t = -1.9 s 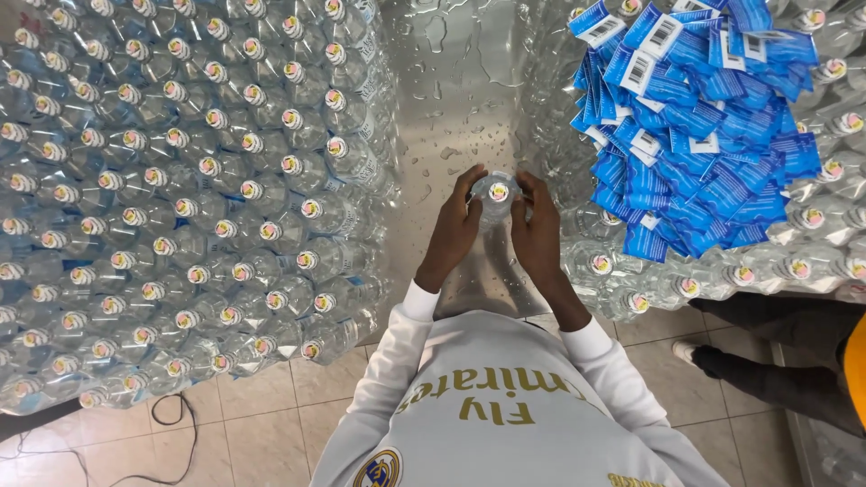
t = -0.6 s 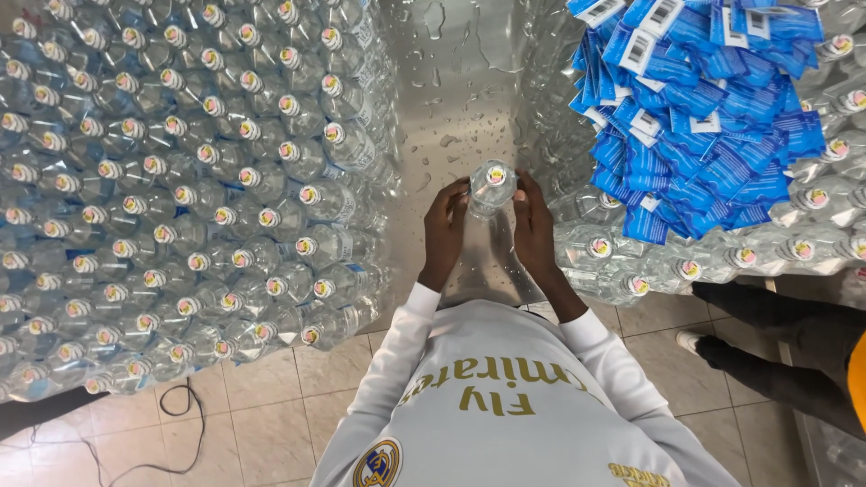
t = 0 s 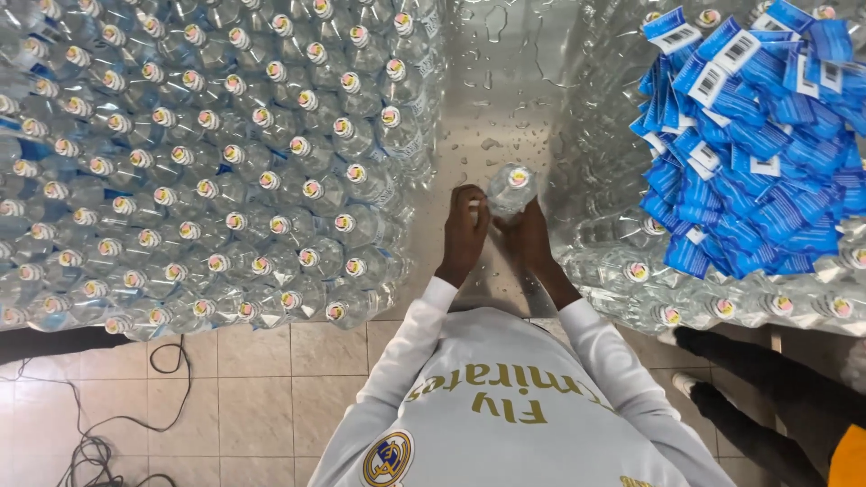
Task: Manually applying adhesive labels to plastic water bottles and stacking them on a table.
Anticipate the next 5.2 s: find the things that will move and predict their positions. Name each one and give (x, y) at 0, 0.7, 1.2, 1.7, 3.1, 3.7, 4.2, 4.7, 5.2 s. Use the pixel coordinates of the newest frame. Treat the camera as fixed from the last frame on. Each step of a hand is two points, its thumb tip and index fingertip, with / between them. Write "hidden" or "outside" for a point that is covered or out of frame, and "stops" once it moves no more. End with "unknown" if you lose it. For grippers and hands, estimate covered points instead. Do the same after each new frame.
clear plastic water bottle: (511, 191) (516, 248) hidden hidden hidden hidden hidden hidden hidden
clear plastic water bottle: (606, 266) (606, 266) (606, 266) (551, 249) (494, 230) stops
blue and white bottle label: hidden hidden hidden (712, 209) (544, 255) (536, 260) (530, 265) (535, 265) (529, 282)
left hand: (482, 201)/(482, 196) (491, 251)/(490, 236) (609, 295)/(608, 242) (556, 279)/(547, 225) (534, 258)/(526, 246) (509, 232)/(517, 271) (494, 242)/(528, 233) (535, 267)/(522, 248) (527, 258)/(523, 246)
right hand: (493, 201)/(520, 178) (518, 242)/(517, 216) (678, 212)/(700, 189) (698, 199)/(704, 198) (561, 201)/(571, 222) (511, 248)/(528, 275) (579, 211)/(581, 252) (532, 275)/(539, 239) (536, 266)/(548, 267)

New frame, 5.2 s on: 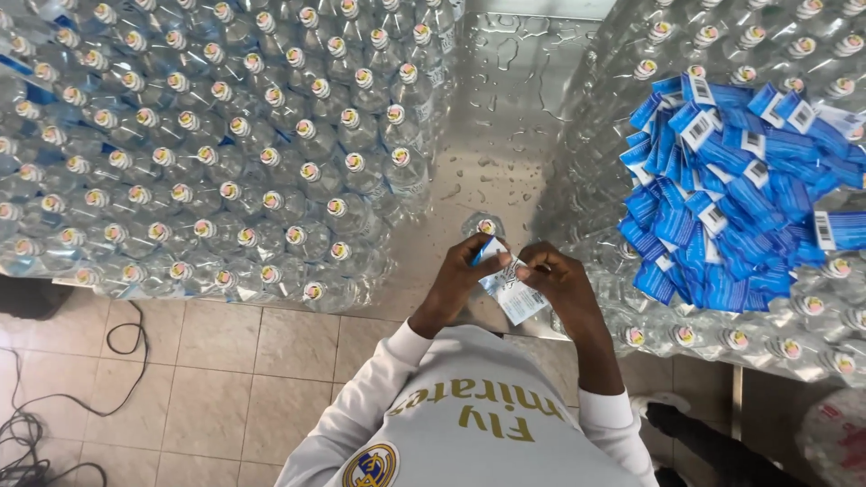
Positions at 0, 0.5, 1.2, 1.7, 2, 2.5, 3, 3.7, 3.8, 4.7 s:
blue and white bottle label: (509, 284) (512, 288) (516, 275) (497, 220) (487, 236) (489, 231) stops
left hand: (509, 259)/(507, 249) (502, 262)/(515, 241) (473, 265)/(486, 254) (499, 200)/(482, 202) (487, 220)/(479, 224) (480, 234)/(505, 206) (472, 220)/(483, 207) (464, 234)/(479, 201) (466, 233)/(480, 202) (466, 228)/(473, 206)
right hand: (517, 270)/(528, 273) (523, 270)/(524, 281) (559, 263)/(542, 268) (496, 245)/(501, 241) (483, 263)/(494, 260) (477, 260)/(488, 253) (478, 261)/(484, 255) (506, 232)/(499, 212) (506, 235)/(499, 219) (501, 243)/(503, 214)

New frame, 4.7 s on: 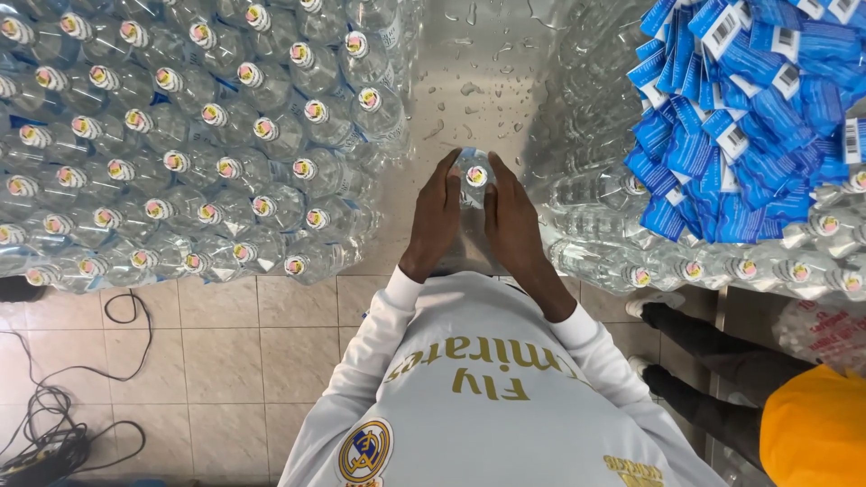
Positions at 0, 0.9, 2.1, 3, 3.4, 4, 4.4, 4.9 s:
left hand: (451, 175)/(457, 147) (452, 181)/(458, 153) (448, 166)/(463, 148) (445, 177)/(457, 152) (448, 181)/(458, 153) (445, 189)/(454, 159) (442, 188)/(450, 164) (438, 181)/(444, 179)
right hand: (492, 189)/(492, 155) (497, 191)/(503, 164) (501, 170)/(489, 156) (504, 177)/(493, 159) (508, 180)/(494, 163) (504, 192)/(496, 164) (473, 209)/(497, 166) (463, 211)/(499, 162)

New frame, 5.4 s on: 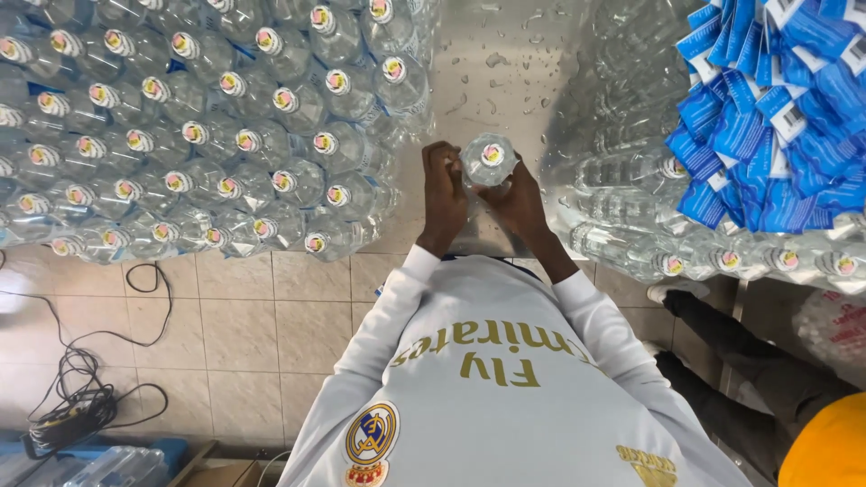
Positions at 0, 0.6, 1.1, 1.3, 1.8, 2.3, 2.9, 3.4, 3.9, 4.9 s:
clear plastic water bottle: (628, 252) (628, 252) (621, 241) (621, 242) (524, 205) (514, 214) stops
blue and white bottle label: hidden hidden hidden hidden hidden (751, 117) (575, 194) (566, 245) (515, 228) (548, 221)
left hand: (451, 161)/(456, 161) (412, 183)/(405, 162) (517, 197)/(527, 183) (537, 228)/(550, 203) (539, 231)/(521, 174) (528, 249)/(477, 177) (581, 200)/(572, 205) (563, 228)/(554, 209) (515, 203)/(523, 247) (551, 211)/(528, 206)
right hand: (477, 190)/(502, 147) (461, 166)/(461, 139) (663, 234)/(682, 246) (633, 236)/(665, 237) (540, 211)/(548, 191) (730, 153)/(739, 147) (623, 210)/(630, 200) (584, 178)/(596, 204) (503, 253)/(527, 253) (576, 202)/(574, 190)

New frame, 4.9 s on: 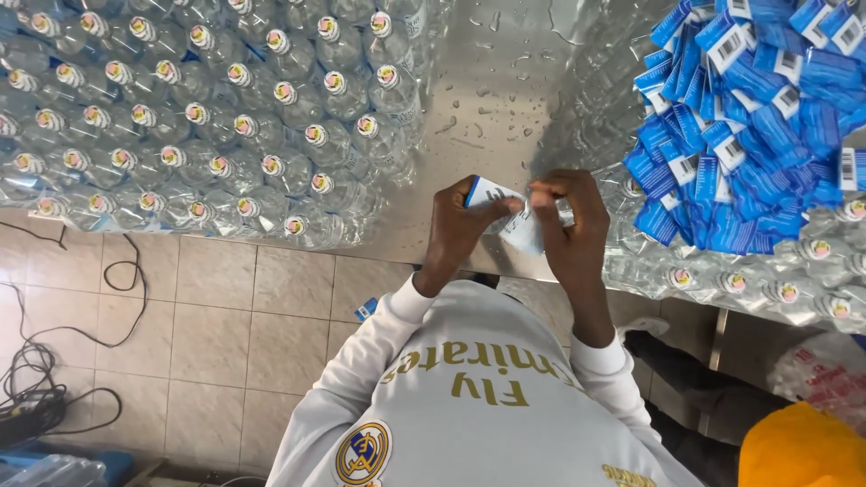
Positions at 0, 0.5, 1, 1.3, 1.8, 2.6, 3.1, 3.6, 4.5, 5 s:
blue and white bottle label: (511, 214) (510, 210) (503, 218) (510, 216) (514, 185) (500, 205) stops
left hand: (517, 208)/(496, 205) (515, 211)/(507, 182) (504, 203)/(492, 195) (476, 198)/(485, 181) (474, 172)/(488, 153) (486, 191)/(495, 177) (472, 202)/(486, 172) (484, 214)/(489, 172) (488, 228)/(477, 225) (474, 200)/(482, 177)
right hand: (534, 190)/(534, 182) (526, 212)/(534, 188) (516, 218)/(527, 210) (544, 220)/(548, 216) (514, 227)/(512, 216) (502, 236)/(502, 226) (516, 197)/(503, 180) (509, 215)/(511, 174) (512, 235)/(517, 229) (517, 202)/(513, 181)

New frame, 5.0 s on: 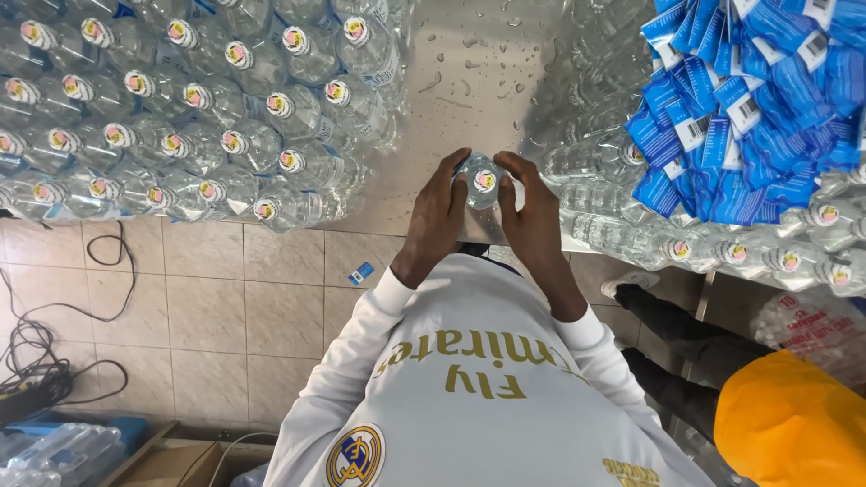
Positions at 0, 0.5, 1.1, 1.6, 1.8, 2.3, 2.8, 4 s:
left hand: (458, 177)/(467, 150) (460, 186)/(473, 147) (464, 178)/(471, 148) (456, 185)/(466, 150) (455, 186)/(464, 151) (448, 184)/(458, 155) (452, 183)/(459, 151) (442, 181)/(441, 178)
right hand: (505, 179)/(501, 155) (511, 180)/(495, 146) (501, 174)/(494, 154) (506, 184)/(501, 155) (507, 185)/(502, 157) (508, 185)/(502, 158) (513, 191)/(507, 164) (443, 205)/(469, 174)

